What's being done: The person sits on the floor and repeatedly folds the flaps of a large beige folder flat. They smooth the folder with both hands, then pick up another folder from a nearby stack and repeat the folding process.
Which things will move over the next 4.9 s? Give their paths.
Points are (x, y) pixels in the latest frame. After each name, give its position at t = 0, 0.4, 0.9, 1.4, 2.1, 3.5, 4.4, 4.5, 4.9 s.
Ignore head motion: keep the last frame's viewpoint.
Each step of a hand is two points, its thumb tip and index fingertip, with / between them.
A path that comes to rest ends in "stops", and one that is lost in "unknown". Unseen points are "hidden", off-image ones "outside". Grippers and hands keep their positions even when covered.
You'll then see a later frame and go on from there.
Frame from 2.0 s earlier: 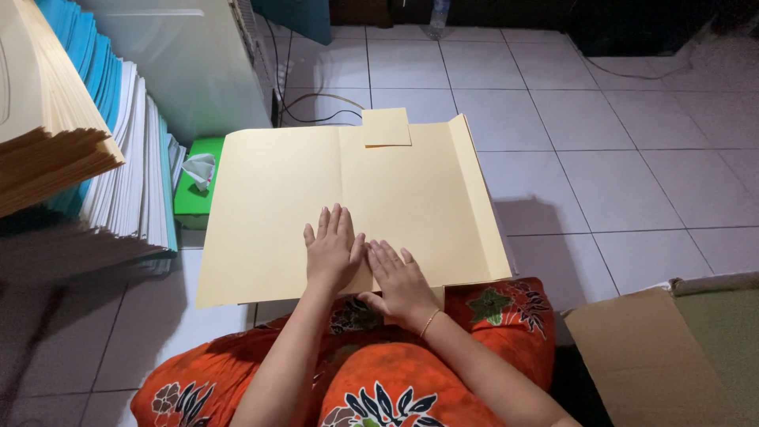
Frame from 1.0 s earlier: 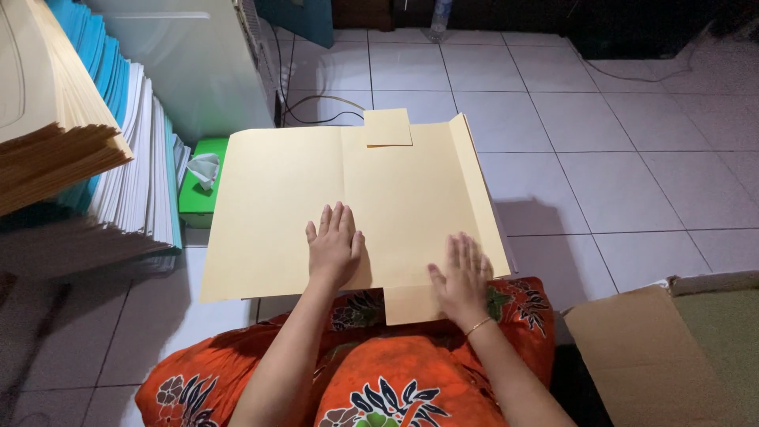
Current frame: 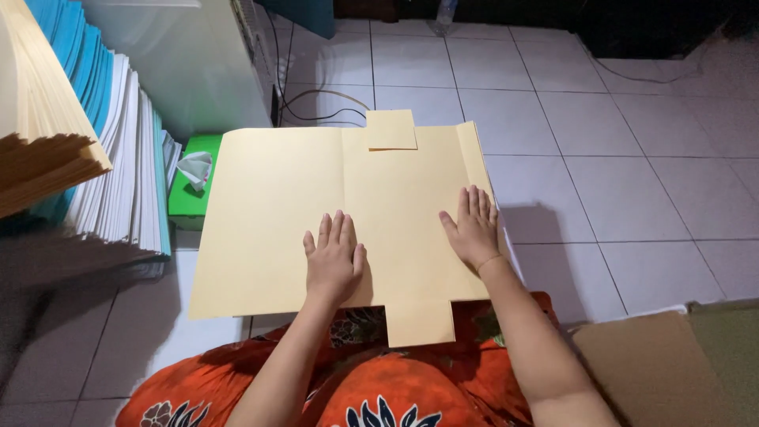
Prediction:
right hand: (440, 212)/(464, 192) (437, 145)/(461, 136) (459, 253)/(485, 233) (434, 152)/(463, 140) (462, 263)/(491, 237) (362, 290)/(373, 251) (371, 289)/(378, 251) (403, 278)/(416, 243) (397, 273)/(419, 240)

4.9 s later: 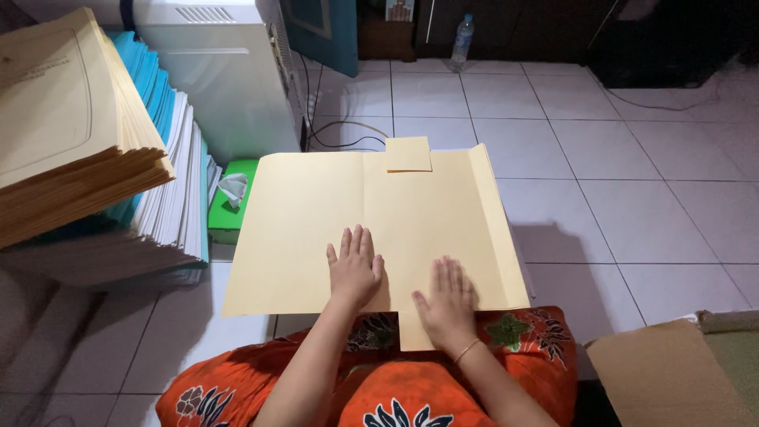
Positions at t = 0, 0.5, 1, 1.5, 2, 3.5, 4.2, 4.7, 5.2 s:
left hand: (378, 256)/(365, 230) (381, 260)/(373, 234) (387, 264)/(376, 240) (392, 259)/(375, 234) (396, 264)/(379, 237) (394, 258)/(377, 233) (385, 254)/(370, 229) stops
right hand: (415, 291)/(437, 260) (452, 289)/(476, 263) (452, 179)/(476, 170) (464, 220)/(488, 206) (467, 215)/(494, 202) (455, 170)/(479, 160) (411, 278)/(432, 252) (471, 277)/(495, 255) (420, 292)/(426, 259)

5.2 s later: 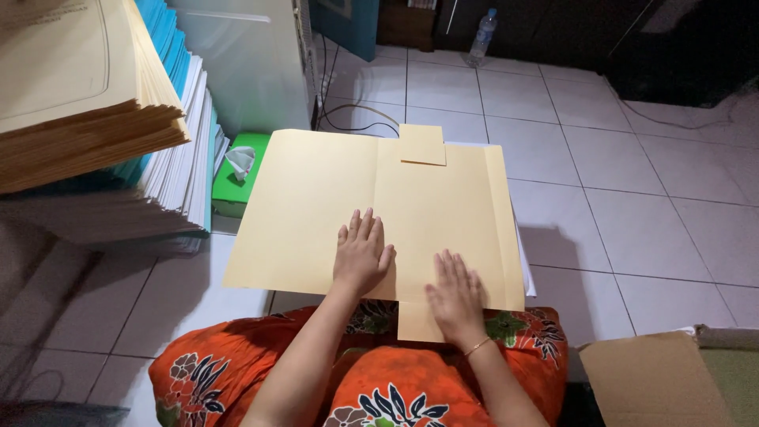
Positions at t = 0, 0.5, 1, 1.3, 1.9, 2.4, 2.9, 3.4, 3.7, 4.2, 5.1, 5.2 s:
left hand: (393, 247)/(379, 221) (391, 248)/(377, 220) (409, 256)/(378, 223) (400, 214)/(375, 185) (401, 241)/(381, 210) (398, 187)/(380, 161) (402, 243)/(380, 215) (406, 190)/(383, 166) (405, 180)/(383, 158) (404, 261)/(385, 227) (438, 152)/(423, 129) (426, 150)/(414, 133)
right hand: (426, 288)/(435, 256) (399, 286)/(411, 255) (461, 243)/(486, 227) (462, 255)/(489, 233) (468, 255)/(494, 232) (467, 257)/(493, 234) (468, 249)/(493, 231) (468, 250)/(492, 232) (469, 248)/(493, 230) (469, 246)/(494, 226) (464, 258)/(493, 233) (461, 258)/(490, 231)

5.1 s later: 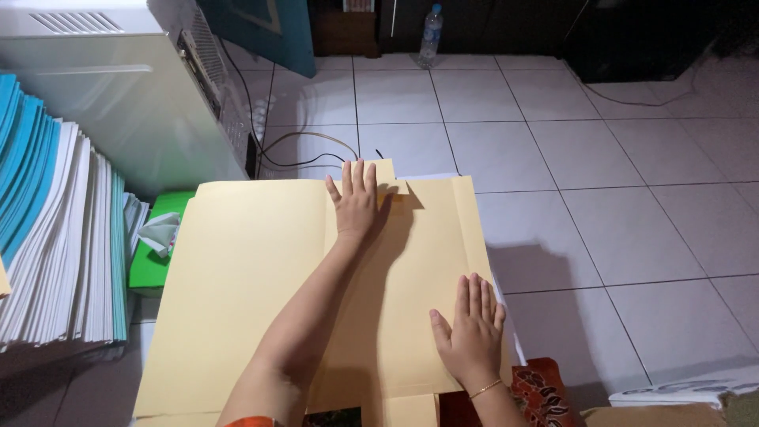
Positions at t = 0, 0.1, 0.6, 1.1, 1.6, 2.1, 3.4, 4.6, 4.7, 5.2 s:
large beige folder with flaps: (334, 282) (329, 287) (331, 286) (333, 288) (332, 285) (331, 284) (337, 271) (339, 265) stops
left hand: (392, 190)/(371, 166) (378, 189)/(361, 172) (368, 179)/(365, 178) (347, 189)/(313, 176) (419, 219)/(411, 190) (424, 206)/(393, 176) (367, 289)/(329, 256) (361, 228)/(329, 204) (361, 233)/(329, 209) (365, 332)/(330, 296)
right hand: (435, 313)/(463, 278) (432, 314)/(459, 277) (434, 312)/(461, 276) (433, 310)/(460, 274) (434, 310)/(461, 274) (433, 309)/(460, 274) (434, 293)/(461, 263) (435, 286)/(461, 257) stops

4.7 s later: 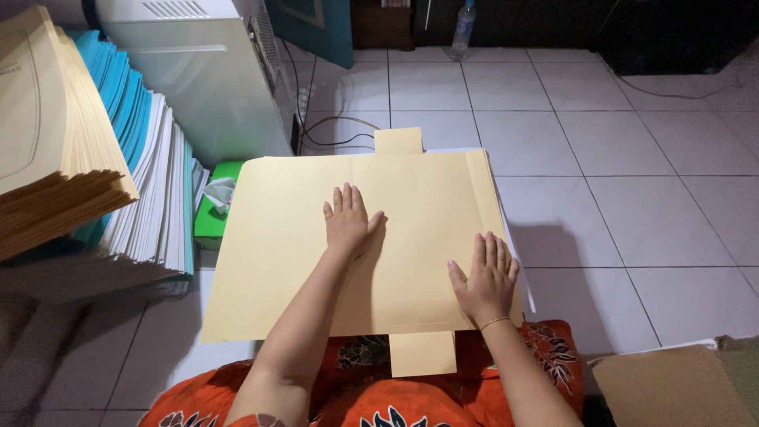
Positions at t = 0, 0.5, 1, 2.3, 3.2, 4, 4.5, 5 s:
left hand: (383, 212)/(355, 190) (383, 299)/(352, 267) (374, 173)/(331, 169) (395, 176)/(369, 152) (387, 205)/(361, 181) (389, 198)/(360, 174) (402, 316)/(374, 272) (396, 204)/(368, 179)

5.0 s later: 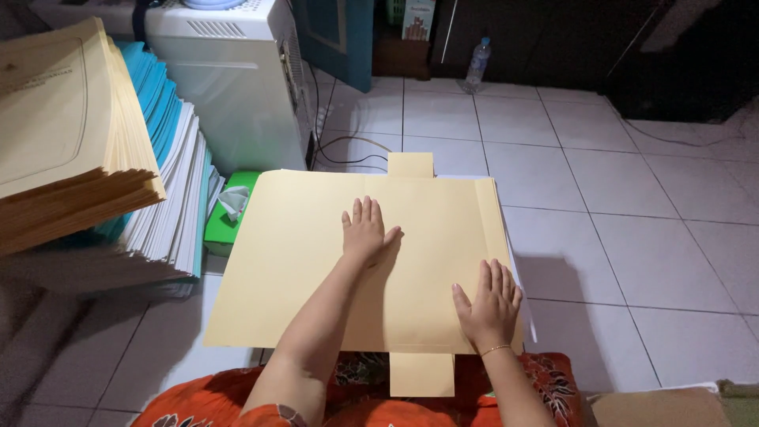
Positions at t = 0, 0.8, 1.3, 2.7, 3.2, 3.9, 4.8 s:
large beige folder with flaps: (369, 255) (365, 271) (365, 271) (376, 260) (378, 253) (381, 252) (383, 261)
left hand: (398, 227)/(373, 201) (402, 240)/(371, 211) (451, 218)/(445, 186) (405, 287)/(376, 256) (306, 294)/(278, 270) (381, 308)/(382, 277) (384, 318)/(386, 285)
right hand: (457, 287)/(485, 262) (461, 306)/(488, 278) (461, 306)/(490, 277) (464, 295)/(491, 272) (472, 290)/(485, 270) (399, 304)/(395, 275) (405, 318)/(399, 289)

